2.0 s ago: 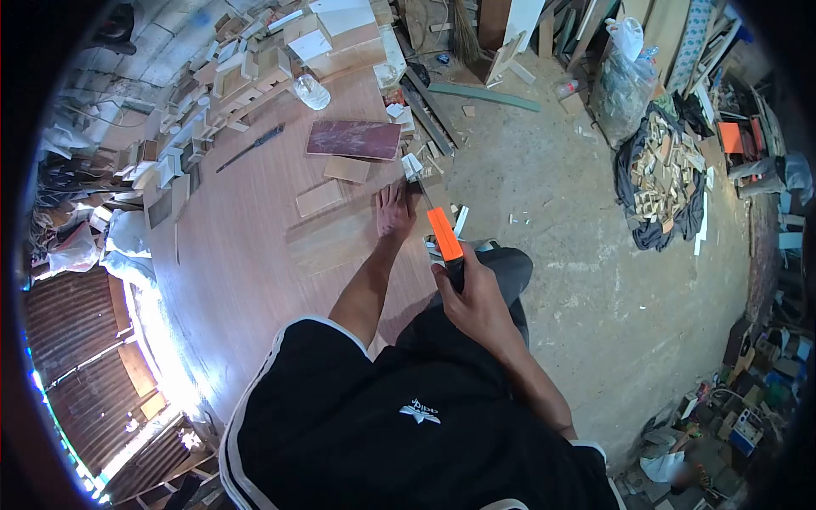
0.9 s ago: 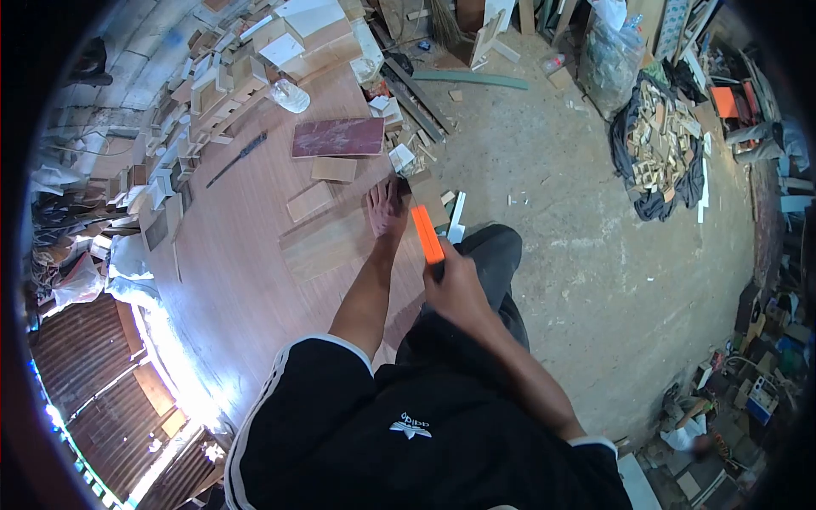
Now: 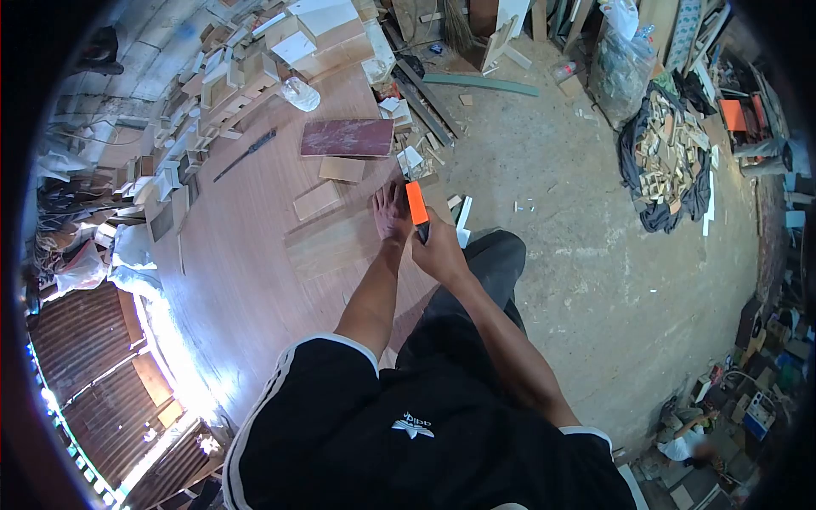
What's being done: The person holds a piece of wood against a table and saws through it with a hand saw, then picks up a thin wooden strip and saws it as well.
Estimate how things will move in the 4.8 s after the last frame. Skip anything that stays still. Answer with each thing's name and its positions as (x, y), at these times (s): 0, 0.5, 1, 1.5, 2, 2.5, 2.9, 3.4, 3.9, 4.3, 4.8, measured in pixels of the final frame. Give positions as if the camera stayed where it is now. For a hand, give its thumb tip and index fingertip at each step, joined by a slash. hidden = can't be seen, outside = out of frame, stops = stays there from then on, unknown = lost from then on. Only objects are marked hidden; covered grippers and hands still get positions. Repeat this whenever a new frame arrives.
hand saw with orange and black handle: (416, 201) (425, 228) (436, 242) (424, 215) (416, 200) (423, 223) (421, 218) (431, 245) (440, 255) (435, 256) (442, 257)
right hand: (420, 236)/(420, 219) (430, 261)/(432, 243) (436, 279)/(437, 262) (428, 246)/(427, 232) (418, 227)/(417, 210) (427, 260)/(426, 245) (424, 252)/(424, 231) (434, 284)/(431, 257) (441, 298)/(441, 282) (437, 298)/(437, 272) (440, 296)/(440, 269)

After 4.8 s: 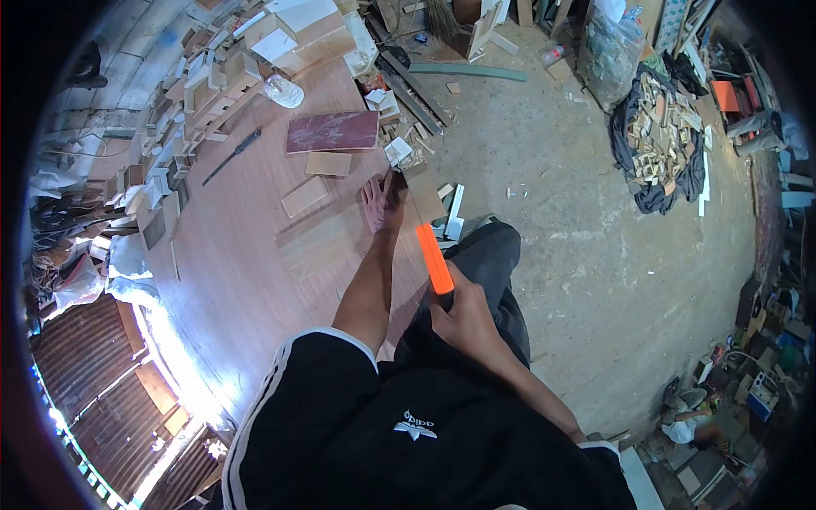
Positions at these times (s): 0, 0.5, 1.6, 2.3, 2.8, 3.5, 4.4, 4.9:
hand saw with orange and black handle: (431, 247) (418, 215) (418, 237) (402, 187) (404, 195) (427, 207) (403, 186) (413, 209)
right hand: (431, 287)/(430, 259) (423, 252)/(422, 232) (424, 275)/(425, 255) (406, 216)/(405, 202) (405, 222)/(407, 204) (424, 252)/(432, 231) (402, 210)/(405, 198) (415, 243)/(417, 228)

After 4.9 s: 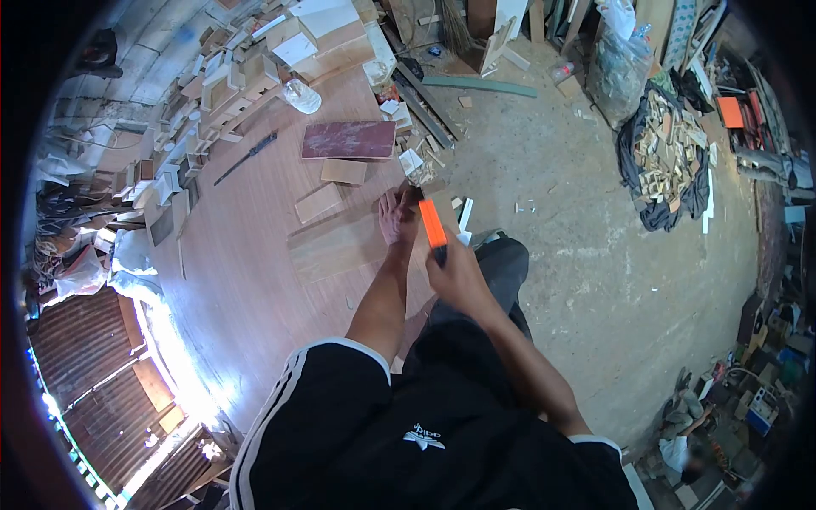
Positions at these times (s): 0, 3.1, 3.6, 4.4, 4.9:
hand saw with orange and black handle: (431, 219) (454, 257) (440, 252) (431, 229) (411, 194)
right hand: (432, 253)/(434, 238) (455, 314)/(464, 278) (438, 305)/(451, 278) (428, 283)/(441, 254) (413, 227)/(422, 206)

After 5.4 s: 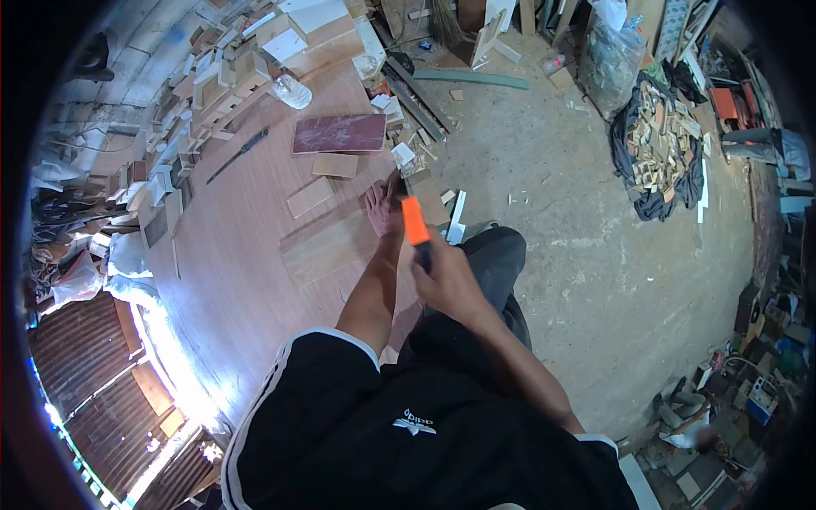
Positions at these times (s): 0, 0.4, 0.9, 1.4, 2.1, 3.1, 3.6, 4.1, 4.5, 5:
hand saw with orange and black handle: (413, 217) (417, 209) (407, 190) (407, 193) (433, 243) (429, 248) (426, 240) (427, 236) (437, 249) (442, 258)
right hand: (410, 261)/(418, 235) (420, 247)/(423, 226) (412, 222)/(413, 204) (412, 229)/(414, 210) (433, 281)/(433, 260) (432, 288)/(430, 262) (430, 278)/(429, 257) (429, 270)/(428, 248) (435, 286)/(434, 259) (440, 299)/(436, 273)

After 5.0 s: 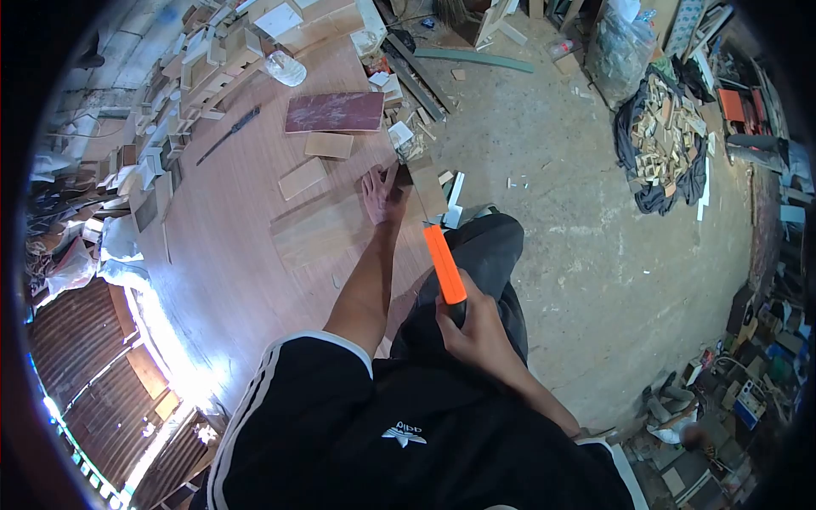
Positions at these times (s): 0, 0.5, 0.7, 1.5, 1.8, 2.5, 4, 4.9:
hand saw with orange and black handle: (440, 251) (438, 249) (403, 170) (428, 239) (403, 173) (431, 242) (413, 190) (413, 188)
right hand: (436, 295)/(433, 267) (435, 289)/(433, 262) (407, 206)/(408, 185) (429, 276)/(428, 248) (406, 203)/(408, 185) (428, 286)/(429, 258) (414, 225)/(419, 209) (414, 221)/(417, 201)

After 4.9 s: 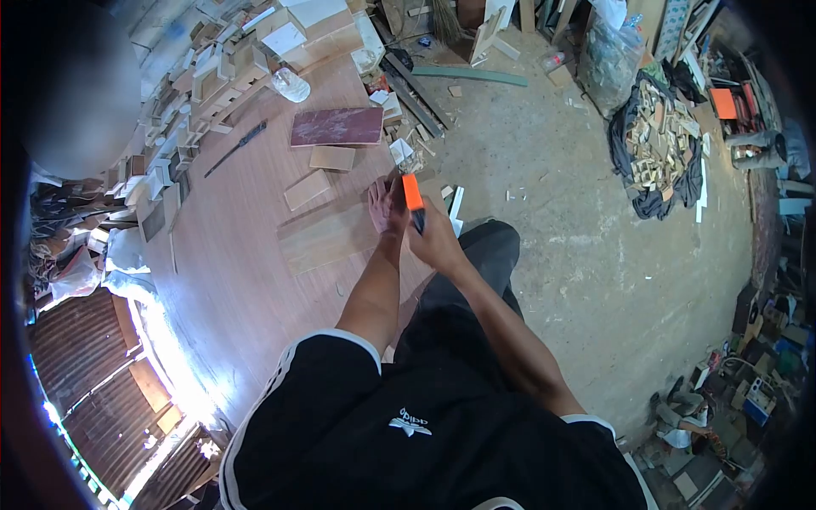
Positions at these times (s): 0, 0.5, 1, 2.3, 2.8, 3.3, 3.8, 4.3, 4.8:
hand saw with orange and black handle: (412, 193) (422, 209) (423, 214) (416, 191) (413, 184) (414, 185) (414, 169) (424, 221) (428, 236)
right hand: (413, 224)/(416, 205) (420, 248)/(422, 229) (424, 257)/(425, 238) (416, 223)/(418, 207) (414, 217)/(417, 199) (415, 216)/(416, 199) (415, 191)/(415, 183) (423, 254)/(425, 232) (426, 267)/(426, 236)

